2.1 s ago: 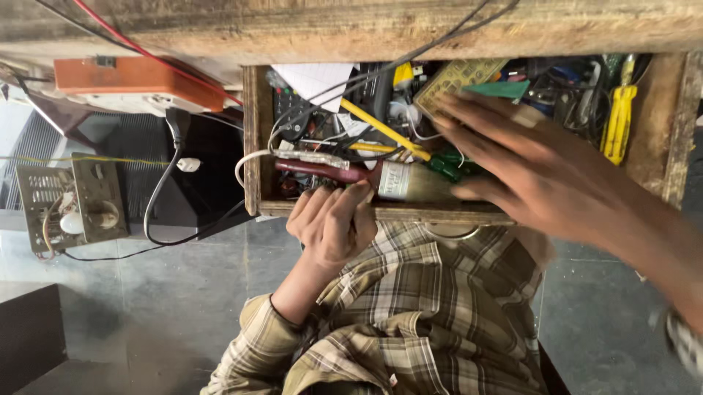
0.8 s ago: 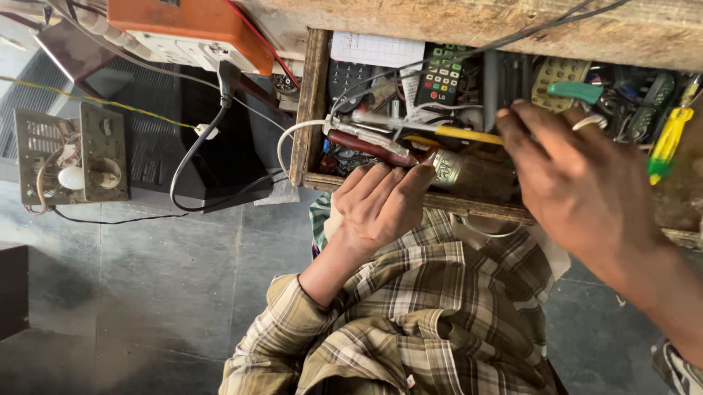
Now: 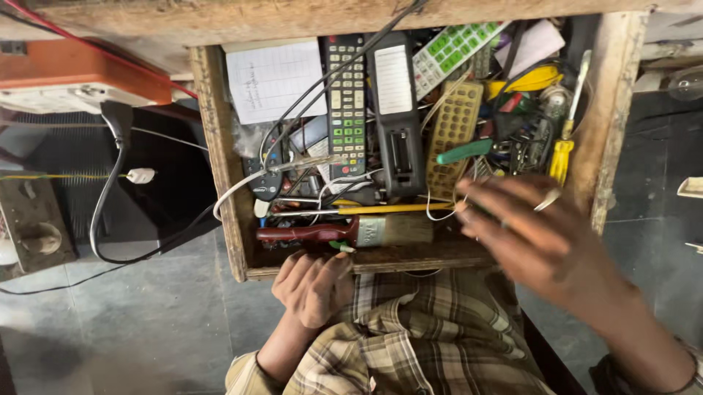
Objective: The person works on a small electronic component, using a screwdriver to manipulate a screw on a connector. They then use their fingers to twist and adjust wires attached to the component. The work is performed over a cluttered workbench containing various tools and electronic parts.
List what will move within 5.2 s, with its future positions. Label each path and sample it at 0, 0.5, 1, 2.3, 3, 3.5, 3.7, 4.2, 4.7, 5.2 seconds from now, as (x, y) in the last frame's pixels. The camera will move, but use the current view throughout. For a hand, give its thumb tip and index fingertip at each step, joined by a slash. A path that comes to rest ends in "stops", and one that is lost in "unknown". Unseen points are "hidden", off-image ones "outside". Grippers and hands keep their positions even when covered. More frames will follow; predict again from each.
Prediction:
wooden drawer: (417, 148) (433, 143) stops
long green-handled screwdriver with yellow shaft: (428, 206) (451, 187) (451, 187) (463, 132) (462, 146) (433, 172) stops
metal tweezers: hidden hidden hidden hidden hidden (515, 211) (431, 236) (361, 260) (352, 253) (345, 266)
small electronic component with wire leads: hidden (286, 266) (287, 253) (294, 246) (307, 246) (305, 235) (306, 243) (310, 266) (299, 249) (313, 251)
yellowish remote control: (455, 132) (502, 63) (460, 86) (485, 56) stops
teal-handled cutters: (478, 149) (533, 212) (512, 200) (517, 211) (511, 229) (520, 168) stops
left hand: (338, 253)/(337, 252) (274, 268)/(274, 261) (270, 265)/(265, 256) (281, 261)/(273, 253) (294, 257)/(292, 248) (290, 245)/(299, 246) (307, 249)/(310, 243) (295, 267)/(302, 252) (299, 272)/(300, 250) (308, 261)/(313, 249)
right hand: (471, 229)/(461, 210) (496, 138)/(442, 108) (471, 149)/(451, 85) (517, 170)/(509, 160) (485, 174)/(498, 152) (570, 237)/(566, 227) (479, 254)/(481, 249) (368, 281)/(365, 255) (370, 271)/(362, 252) (363, 280)/(357, 266)

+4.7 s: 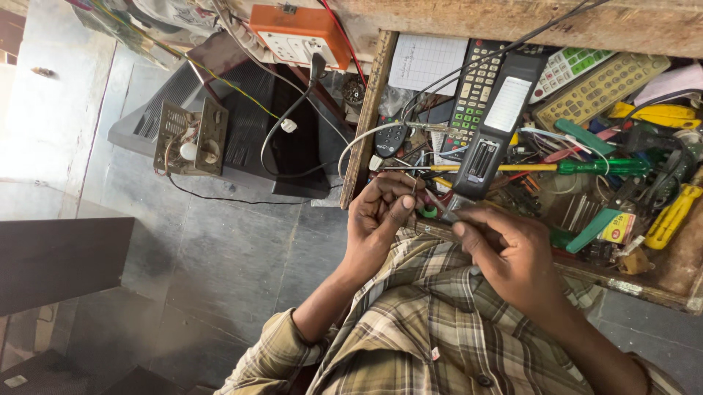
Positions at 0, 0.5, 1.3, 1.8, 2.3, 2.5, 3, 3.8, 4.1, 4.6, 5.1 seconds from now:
small electronic component with wire leads: (415, 184) (420, 196) (425, 197) stops
left hand: (409, 201)/(414, 187) (415, 200)/(419, 196) (420, 202)/(424, 198) (421, 203)/(424, 198) (424, 206)/(428, 197) (425, 205)/(427, 198) (420, 198)/(420, 196) (425, 205)/(424, 196) stops

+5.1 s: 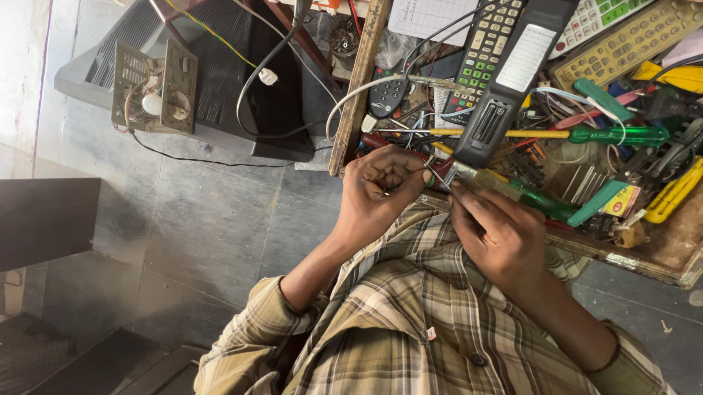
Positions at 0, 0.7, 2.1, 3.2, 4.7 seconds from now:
metal tweezers: (446, 184) (445, 184) (464, 167) (446, 138) (428, 167)
small electronic component with wire leads: (429, 163) (429, 162) (422, 158) (431, 174) (429, 186)
left hand: (425, 176)/(424, 170) (424, 171)/(423, 166) (421, 170)/(421, 167) (422, 178)/(427, 169) (429, 192)/(417, 188)
right hand: (455, 203)/(456, 185) (455, 205)/(455, 188) (473, 190)/(477, 165) (434, 170)/(439, 165) (433, 213)/(438, 181)

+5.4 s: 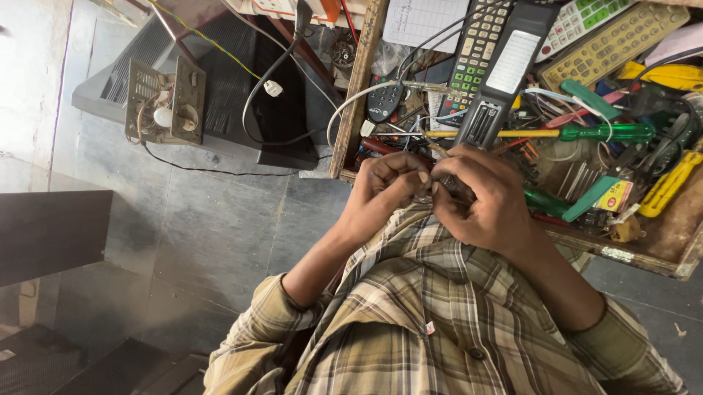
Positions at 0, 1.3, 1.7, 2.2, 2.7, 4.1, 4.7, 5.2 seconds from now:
metal tweezers: (442, 154) (431, 171) (447, 157) (451, 140) (455, 132) (455, 125) (467, 141) (454, 152)
small electronic component with wire leads: (429, 182) (433, 191) (433, 184) (428, 169) (432, 161) (434, 161) (438, 169) (438, 176)
left hand: (421, 175)/(428, 182) (431, 195)/(418, 197) (425, 178)/(428, 192) (417, 162)/(422, 177) (420, 163)/(432, 174) (428, 168)/(438, 175) (428, 175)/(430, 170) (429, 184)/(428, 180)
right hand: (442, 189)/(441, 174) (437, 215)/(441, 184) (448, 192)/(442, 177) (439, 178)/(440, 162) (444, 165)/(442, 159) (443, 164)/(444, 161) (443, 170)/(447, 158) (444, 179)/(446, 164)

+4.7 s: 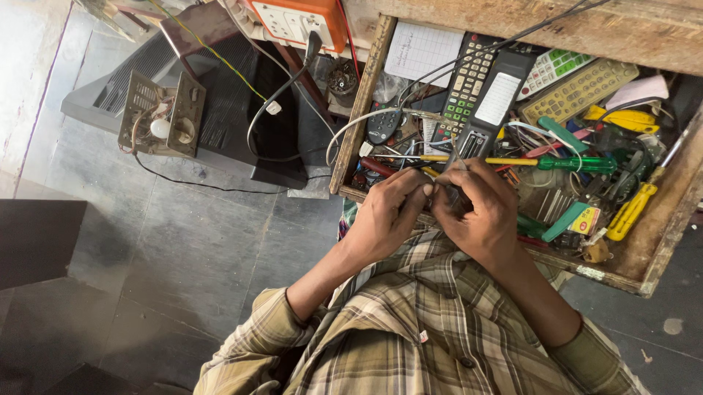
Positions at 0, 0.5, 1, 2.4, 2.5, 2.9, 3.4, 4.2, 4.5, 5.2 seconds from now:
metal tweezers: (460, 162) (449, 172) (460, 161) (455, 164) (442, 172) (426, 189) (457, 154) (463, 150) (465, 144) (466, 167)
left hand: (425, 191)/(427, 187) (426, 199)/(424, 196) (421, 186)/(434, 188) (429, 204)/(426, 205) (426, 212)/(421, 210) (431, 213)/(416, 209) (413, 180)/(419, 196) (418, 191)/(423, 186) stops
right hand: (438, 188)/(443, 177) (438, 196)/(441, 182) (441, 186)/(445, 179) (441, 205)/(445, 188) (433, 215)/(443, 198) (432, 222)/(435, 198) (434, 191)/(431, 179) (437, 179)/(439, 172) stops

